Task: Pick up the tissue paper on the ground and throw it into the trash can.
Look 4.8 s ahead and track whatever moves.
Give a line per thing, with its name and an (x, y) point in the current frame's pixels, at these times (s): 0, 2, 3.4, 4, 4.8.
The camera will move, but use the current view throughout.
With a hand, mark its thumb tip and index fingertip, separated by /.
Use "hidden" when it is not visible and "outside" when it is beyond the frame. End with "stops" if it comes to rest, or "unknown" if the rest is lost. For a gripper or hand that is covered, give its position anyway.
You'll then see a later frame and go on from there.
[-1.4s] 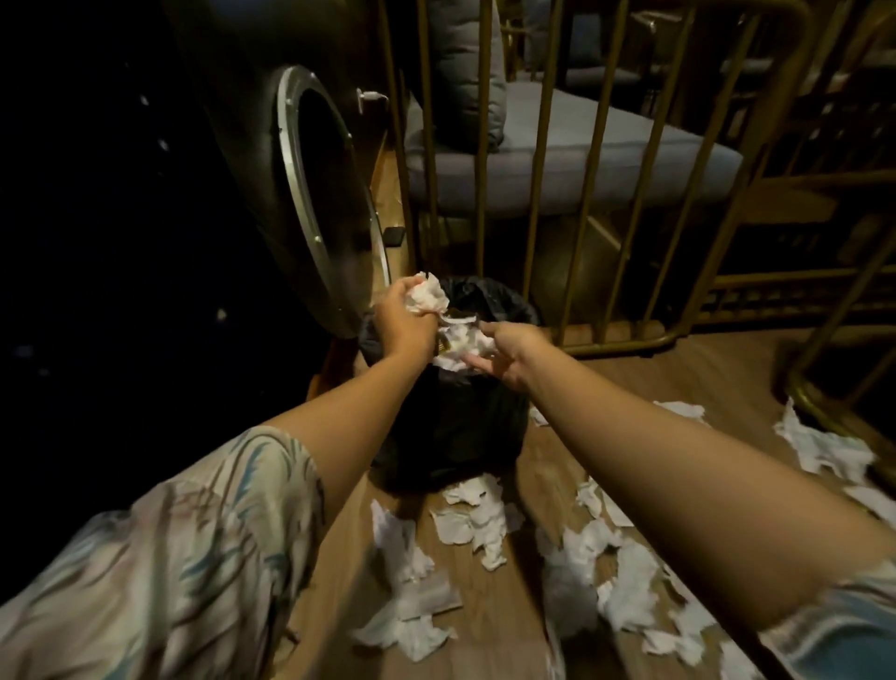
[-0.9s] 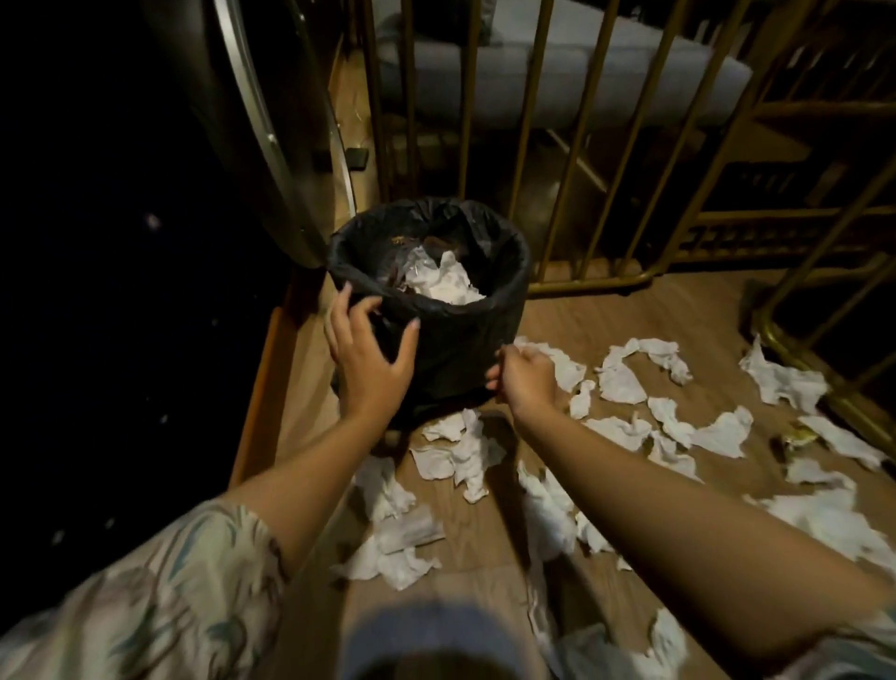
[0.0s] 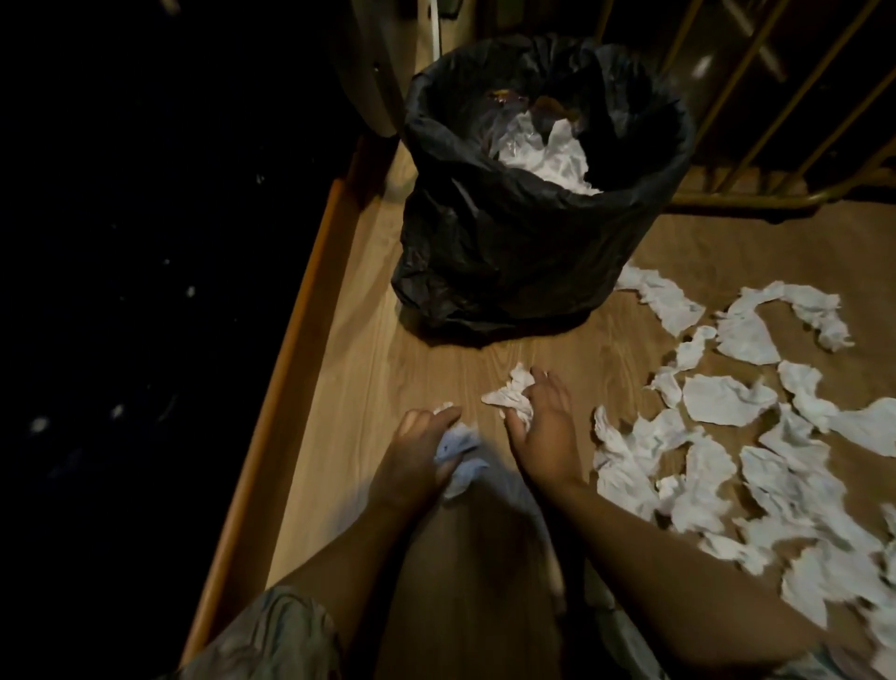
crumpled white tissues: (459, 457) (548, 145) hidden hidden hidden
crumpled white tissues: (512, 394) (583, 149) hidden hidden hidden
crumpled white tissues: hidden hidden outside outside (854, 566)
left hand: (471, 445)/(456, 406) (510, 91)/(488, 75) outside outside/(729, 662) (783, 475)/(754, 459)
right hand: (512, 408)/(522, 380) (708, 46)/(667, 90) outside outside outside

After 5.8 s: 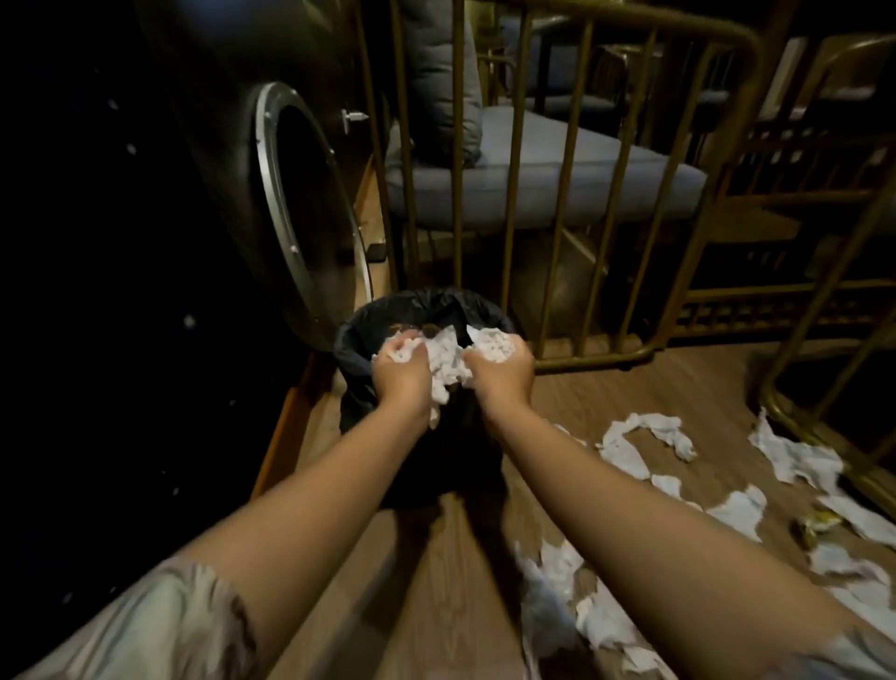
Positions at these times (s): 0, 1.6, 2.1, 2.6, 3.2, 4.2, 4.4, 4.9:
crumpled white tissues: hidden hidden outside outside outside (425, 328) (421, 334) (444, 336)
crumpled white tissues: hidden hidden outside outside outside (510, 354) (460, 329) (480, 336)

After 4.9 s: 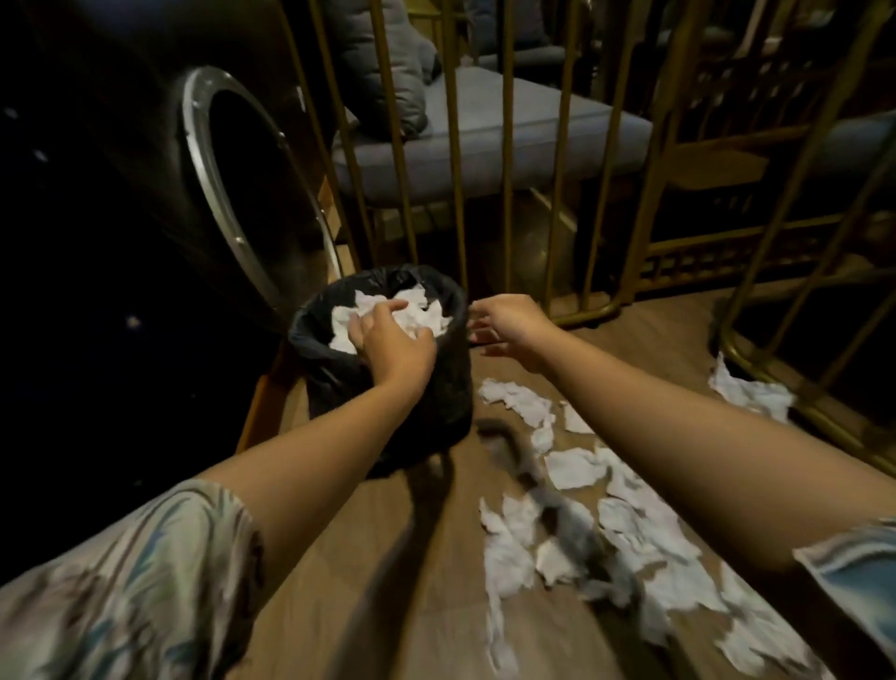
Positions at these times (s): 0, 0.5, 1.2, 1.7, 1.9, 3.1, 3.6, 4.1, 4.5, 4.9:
crumpled white tissues: (511, 554) (511, 554) (560, 532) (576, 540) (548, 532) (659, 617) (645, 562) (566, 314) (385, 285) (378, 332)
crumpled white tissues: (644, 526) (644, 526) (622, 535) (642, 514) (633, 517) (698, 515) (816, 518) (669, 332) (517, 309) (435, 283)
left hand: (421, 326)/(406, 303) (585, 501)/(562, 463) (588, 558)/(557, 508) (559, 519)/(570, 528) (534, 487)/(539, 516) (685, 635)/(673, 599) (675, 579)/(655, 554) (585, 329)/(582, 311) (410, 269)/(393, 280) (368, 273)/(350, 288)
right hand: (475, 307)/(466, 314) (614, 471)/(613, 486) (602, 563)/(608, 503) (620, 508)/(633, 526) (650, 457)/(625, 493) (694, 522)/(689, 529) (816, 523)/(787, 512) (641, 308)/(651, 338) (525, 259)/(507, 291) (430, 258)/(430, 265)

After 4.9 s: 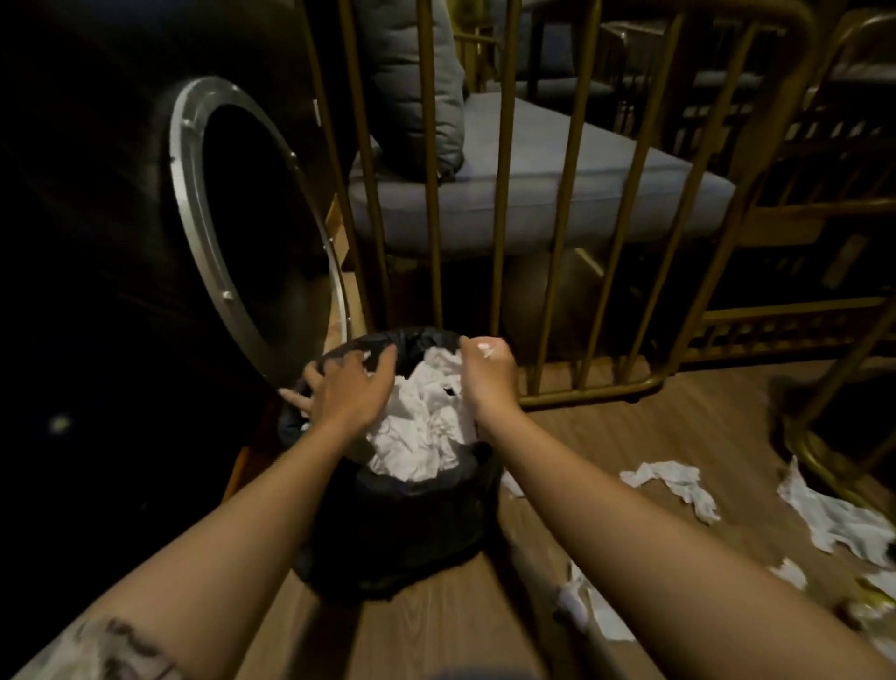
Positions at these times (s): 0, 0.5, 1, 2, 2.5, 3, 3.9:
crumpled white tissues: outside outside outside outside outside outside (595, 318)
crumpled white tissues: outside outside outside outside outside outside (705, 387)
left hand: (386, 349)/(360, 358) (466, 316)/(468, 313) (711, 398)/(715, 401) outside outside outside (641, 332)/(583, 349)
right hand: (466, 336)/(463, 342) (511, 350)/(494, 336) (803, 481)/(796, 498) outside unknown

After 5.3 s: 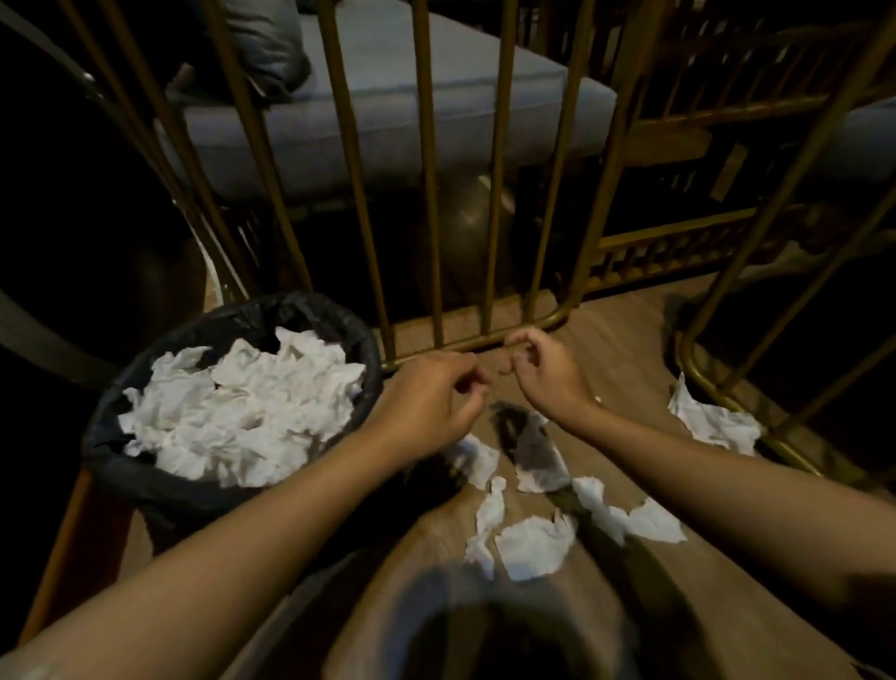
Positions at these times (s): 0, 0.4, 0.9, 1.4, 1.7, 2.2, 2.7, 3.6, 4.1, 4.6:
crumpled white tissues: (473, 458) (473, 458) (473, 458) (457, 446) (483, 485) (550, 469) (541, 453) (724, 470) (734, 507) (649, 499)
crumpled white tissues: (652, 522) (652, 522) (652, 522) (652, 508) (632, 531) (579, 430) (590, 483) (760, 557) (778, 583) (712, 436)
left hand: (484, 384)/(490, 383) (525, 511)/(513, 486) (465, 559)/(480, 540) (496, 455)/(470, 451) (497, 482)/(483, 489) (569, 496)/(565, 461) (565, 455)/(556, 458) (745, 462)/(733, 455) (737, 550)/(737, 496) (655, 488)/(662, 494)
right hand: (516, 351)/(506, 348) (548, 498)/(577, 473) (556, 520)/(561, 528) (620, 498)/(637, 513) (627, 519)/(620, 521) (586, 437)/(581, 398) (600, 478)/(601, 470) (759, 554)/(756, 535) (773, 560)/(770, 553) (726, 456)/(718, 413)

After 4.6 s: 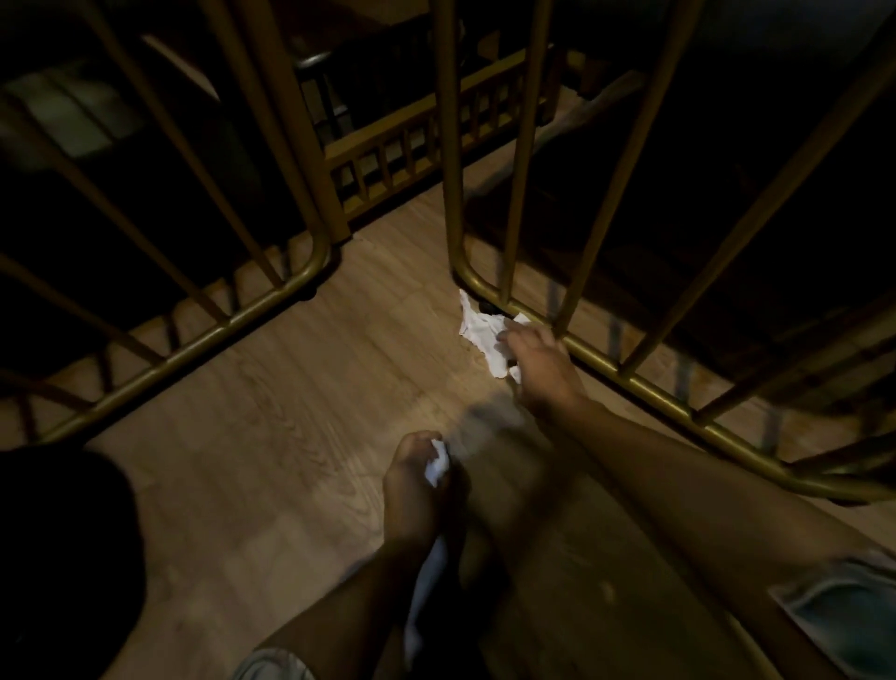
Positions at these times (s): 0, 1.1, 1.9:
crumpled white tissues: (437, 461) (26, 346) outside
crumpled white tissues: (504, 351) (230, 348) outside
left hand: (442, 446)/(447, 452) (60, 323)/(83, 313) outside
right hand: (513, 373)/(497, 328) (202, 357)/(227, 334) outside

